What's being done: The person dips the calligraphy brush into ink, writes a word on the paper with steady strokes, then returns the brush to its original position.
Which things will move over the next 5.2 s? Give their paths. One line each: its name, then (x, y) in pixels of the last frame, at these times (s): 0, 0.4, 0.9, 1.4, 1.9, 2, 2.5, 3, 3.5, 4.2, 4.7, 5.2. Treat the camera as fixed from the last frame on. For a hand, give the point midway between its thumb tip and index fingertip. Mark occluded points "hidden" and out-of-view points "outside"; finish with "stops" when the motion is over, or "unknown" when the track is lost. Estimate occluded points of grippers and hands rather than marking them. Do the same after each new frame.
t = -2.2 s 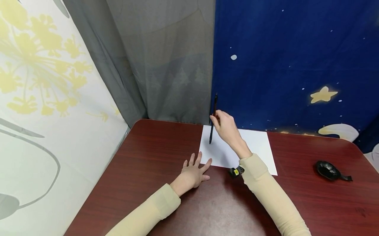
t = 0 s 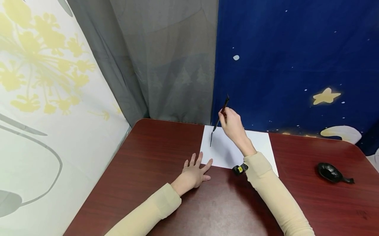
right hand: (216, 113) (217, 114) (216, 115) (216, 115) (216, 115) (216, 116) (217, 116) (217, 117) (218, 117) (219, 118) stops

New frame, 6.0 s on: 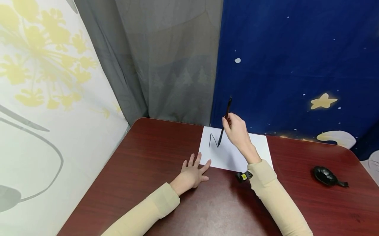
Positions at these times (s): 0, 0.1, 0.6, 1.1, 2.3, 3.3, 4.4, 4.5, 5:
dark calligraphy brush: (224, 121) (225, 121) (226, 121) (226, 121) (228, 119) (231, 117) (230, 120) stops
right hand: (220, 120) (220, 119) (221, 119) (222, 119) (223, 118) (228, 116) (226, 118) stops

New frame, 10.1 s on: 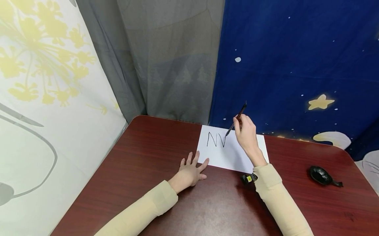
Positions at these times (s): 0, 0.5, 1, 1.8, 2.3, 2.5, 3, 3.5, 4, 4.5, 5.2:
dark calligraphy brush: (236, 120) (237, 120) (240, 118) (239, 120) (239, 121) (240, 121) (240, 122) (240, 122) (240, 122) (241, 123) (246, 119)
right hand: (232, 118) (233, 119) (236, 117) (235, 119) (235, 119) (235, 120) (236, 120) (236, 120) (236, 120) (237, 121) (241, 118)

